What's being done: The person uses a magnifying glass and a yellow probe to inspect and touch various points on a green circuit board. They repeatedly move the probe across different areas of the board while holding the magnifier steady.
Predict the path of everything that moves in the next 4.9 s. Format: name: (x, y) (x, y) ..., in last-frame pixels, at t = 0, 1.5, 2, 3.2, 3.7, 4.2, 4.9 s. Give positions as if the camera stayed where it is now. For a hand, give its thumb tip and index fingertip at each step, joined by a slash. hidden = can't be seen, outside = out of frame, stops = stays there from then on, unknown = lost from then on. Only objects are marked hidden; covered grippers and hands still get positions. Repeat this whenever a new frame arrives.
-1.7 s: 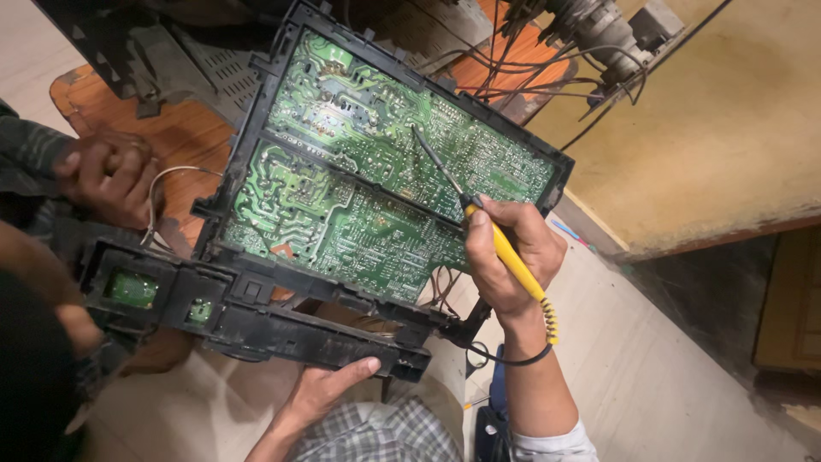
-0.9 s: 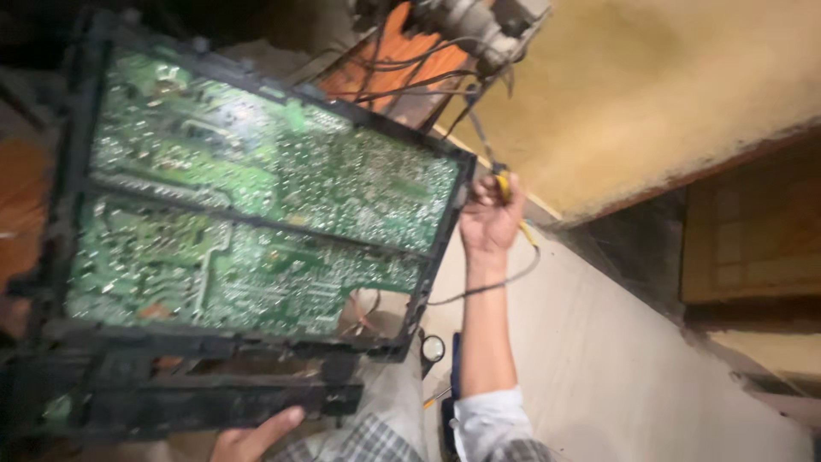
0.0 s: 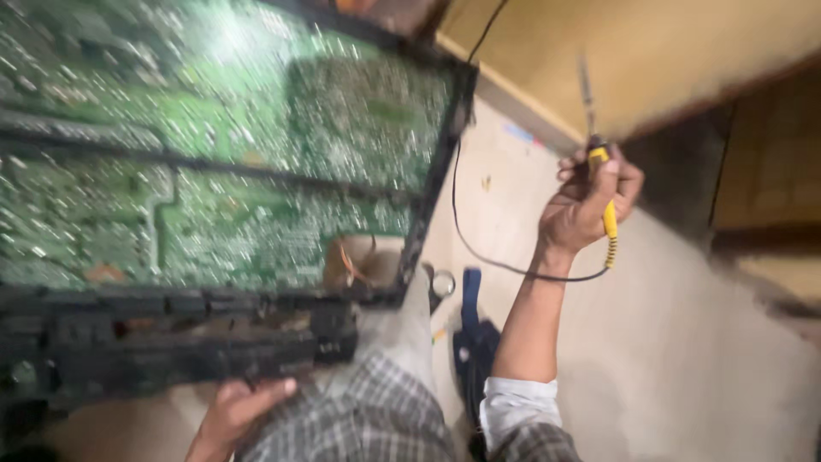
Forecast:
yellow soldering iron probe: (599, 162) (701, 283) (647, 272) (452, 312) (608, 278) (557, 148) (521, 44)
black magnifying glass: (439, 290) (478, 305) (410, 381) (273, 414) (243, 231) (225, 158) (231, 167)
left hand: (289, 395)/(304, 373) (490, 326)/(465, 321) (379, 433)/(394, 373) outside/(275, 403) (253, 286)/(243, 246) (238, 211)/(240, 181) (243, 220)/(238, 187)
right hand: (612, 169)/(606, 159) (709, 278)/(714, 275) (656, 284)/(659, 271) (444, 292)/(446, 294) (619, 278)/(605, 281) (568, 138)/(561, 149) (503, 10)/(504, 39)

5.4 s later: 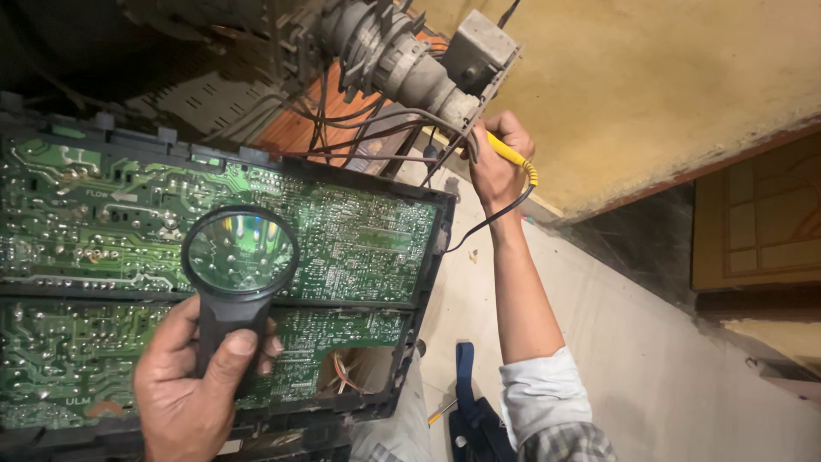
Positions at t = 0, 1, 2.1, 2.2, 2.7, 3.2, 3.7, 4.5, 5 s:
yellow soldering iron probe: (495, 145) (568, 265) (453, 269) (454, 268) (449, 268) (444, 271) stops
black magnifying glass: (237, 287) (302, 247) (324, 251) stops
left hand: (246, 334)/(240, 298) (306, 298)/(295, 256) (323, 304)/(316, 266) stops
right hand: (474, 118)/(477, 138) (581, 251)/(566, 261) (457, 245)/(448, 254) (457, 245)/(449, 255) (453, 245)/(441, 252) (447, 247)/(436, 260) stops

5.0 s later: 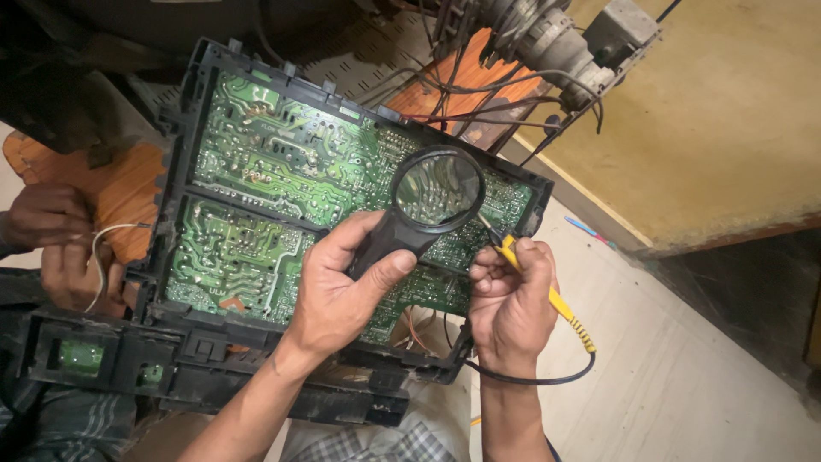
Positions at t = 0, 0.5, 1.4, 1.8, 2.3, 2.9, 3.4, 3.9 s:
yellow soldering iron probe: (521, 266) (518, 262) (553, 272) (592, 191) (576, 157) (580, 151) (613, 168) (580, 280)
black magnifying glass: (417, 216) (417, 216) (417, 214) (387, 222) (387, 226) (392, 226) (404, 221) (420, 212)
left hand: (409, 260)/(408, 225) (409, 260)/(408, 225) (407, 258)/(406, 226) (380, 263)/(377, 222) (380, 268)/(377, 229) (383, 270)/(380, 229) (395, 265)/(393, 227) (415, 259)/(410, 223)
right hand: (531, 243)/(518, 255) (526, 241)/(514, 252) (565, 255)/(551, 260) (592, 168)/(584, 176) (560, 130)/(560, 146) (563, 128)/(566, 141) (605, 143)/(601, 152) (597, 264)/(583, 269)

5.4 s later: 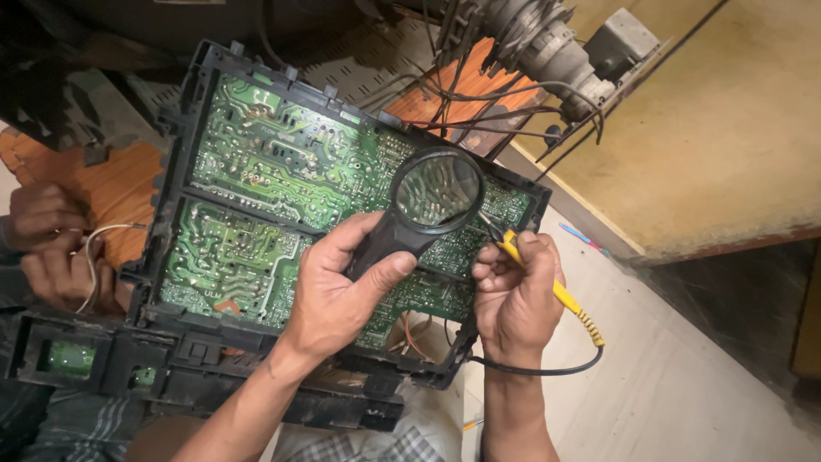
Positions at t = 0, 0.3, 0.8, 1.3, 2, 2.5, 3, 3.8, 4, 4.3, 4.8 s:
yellow soldering iron probe: (526, 261) (527, 259) (525, 259) (524, 259) (526, 259) (524, 259) (586, 188) (576, 170) (580, 171) (643, 243) (547, 283)
black magnifying glass: (417, 216) (416, 216) (415, 216) (415, 215) (415, 214) (415, 214) (382, 228) (387, 232) (391, 230) (413, 219) (415, 214)
right hand: (532, 236)/(520, 247) (533, 237)/(521, 248) (531, 237)/(520, 248) (531, 238)/(519, 247) (533, 238)/(521, 250) (538, 241)/(525, 249) (589, 165)/(581, 176) (560, 143)/(557, 157) (570, 144)/(568, 160) (656, 227)/(643, 229) (561, 267)/(548, 273)

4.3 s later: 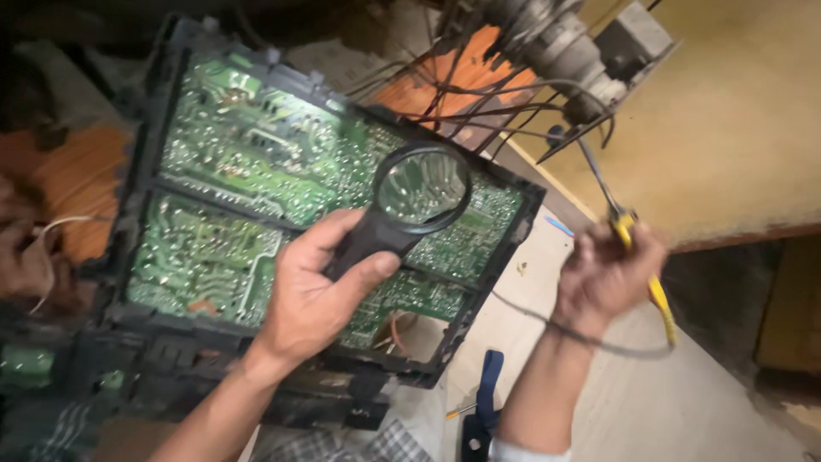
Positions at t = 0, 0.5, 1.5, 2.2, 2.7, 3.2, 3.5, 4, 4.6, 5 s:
yellow soldering iron probe: (630, 241) (535, 280) (575, 204) (591, 180) (585, 186) (568, 244) (554, 238) (532, 247) (575, 216) (575, 207)
right hand: (643, 226)/(631, 227) (550, 265)/(536, 270) (577, 175)/(567, 198) (584, 149)/(562, 154) (580, 160)/(563, 174) (552, 214)/(547, 218) (532, 212)/(530, 214) (518, 220)/(518, 219) (574, 186)/(570, 212) (573, 177)/(565, 199)

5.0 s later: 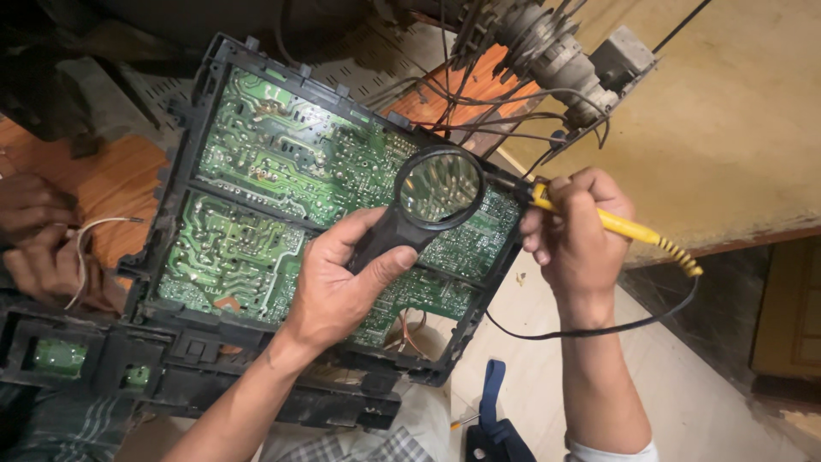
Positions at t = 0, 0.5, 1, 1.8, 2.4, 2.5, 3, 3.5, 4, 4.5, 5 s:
yellow soldering iron probe: (573, 210) (586, 184) (608, 217) (564, 169) (573, 170) (588, 180) (612, 274) (574, 232) (574, 220) (584, 193) (584, 197)
black magnifying glass: (418, 213) (419, 212) (412, 210) (378, 225) (386, 224) (390, 220) (417, 211) stops
left hand: (410, 257)/(410, 222) (412, 256)/(409, 222) (405, 253)/(405, 219) (369, 267)/(365, 223) (378, 265)/(375, 223) (383, 264)/(381, 223) (412, 255)/(410, 220) stops
right hand: (571, 183)/(564, 203) (577, 158)/(564, 164) (600, 189)/(594, 205) (556, 142)/(552, 161) (567, 144)/(562, 159) (585, 155)/(577, 165) (623, 257)/(614, 264) (571, 202)/(565, 225) (567, 189)/(561, 213) (576, 172)/(565, 185) (571, 174)/(562, 184)

